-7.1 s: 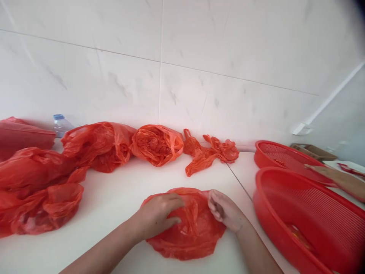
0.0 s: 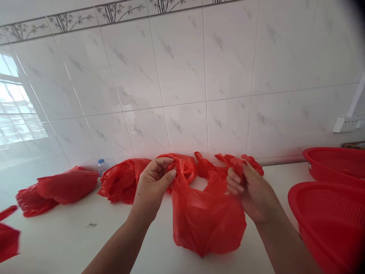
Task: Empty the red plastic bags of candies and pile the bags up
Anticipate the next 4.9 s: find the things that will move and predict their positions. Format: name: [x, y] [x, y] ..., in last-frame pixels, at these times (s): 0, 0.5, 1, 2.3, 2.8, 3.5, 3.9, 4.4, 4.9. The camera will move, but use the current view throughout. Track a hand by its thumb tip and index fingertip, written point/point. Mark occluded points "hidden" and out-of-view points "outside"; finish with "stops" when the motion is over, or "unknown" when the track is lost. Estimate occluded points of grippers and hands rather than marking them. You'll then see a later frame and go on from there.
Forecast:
red plastic bag: [208, 217] [204, 240] [201, 235] [215, 236] [154, 229] [82, 222] stops
red plastic bag: [220, 174] [220, 174] [220, 174] [220, 174] [215, 185] [197, 203] [188, 195] [184, 203] [198, 213]
left hand: [177, 169]/[174, 162] [201, 197]/[203, 184] [195, 193]/[193, 197] [210, 270]/[214, 220] unknown
right hand: [236, 162]/[233, 167] [198, 195]/[204, 197] [208, 188]/[196, 197] [218, 194]/[217, 187] [215, 196]/[219, 203] [205, 224]/[202, 221] [201, 231]/[192, 218] [210, 219]/[212, 227] [211, 210]/[222, 197]

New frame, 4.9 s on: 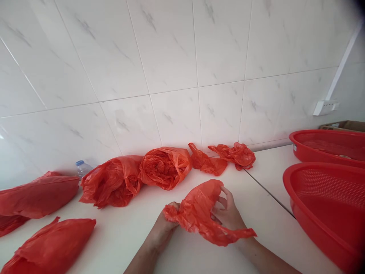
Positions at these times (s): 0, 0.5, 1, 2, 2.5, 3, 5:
red plastic bag: [200, 211] [192, 204] [191, 207] [198, 194] [196, 192] [196, 200] [209, 230]
left hand: [186, 220]/[178, 217] [155, 196]/[152, 197] [188, 224]/[187, 196] [169, 198]/[170, 206] [162, 197]/[162, 205] [163, 197]/[165, 203] unknown
right hand: [210, 202]/[219, 188] [225, 186]/[227, 198] [210, 205]/[215, 214] [231, 200]/[226, 190] [232, 189]/[232, 185] [230, 191]/[230, 189] [220, 232]/[211, 217]

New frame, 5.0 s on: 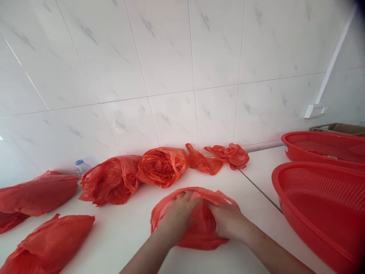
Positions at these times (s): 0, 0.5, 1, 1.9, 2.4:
red plastic bag: [197, 218] [198, 221] [207, 225] [198, 223] [200, 220]
right hand: [213, 227]/[205, 214] [216, 227]/[207, 215] [218, 188]/[219, 201] [196, 232]/[195, 231] [205, 207]/[201, 200]

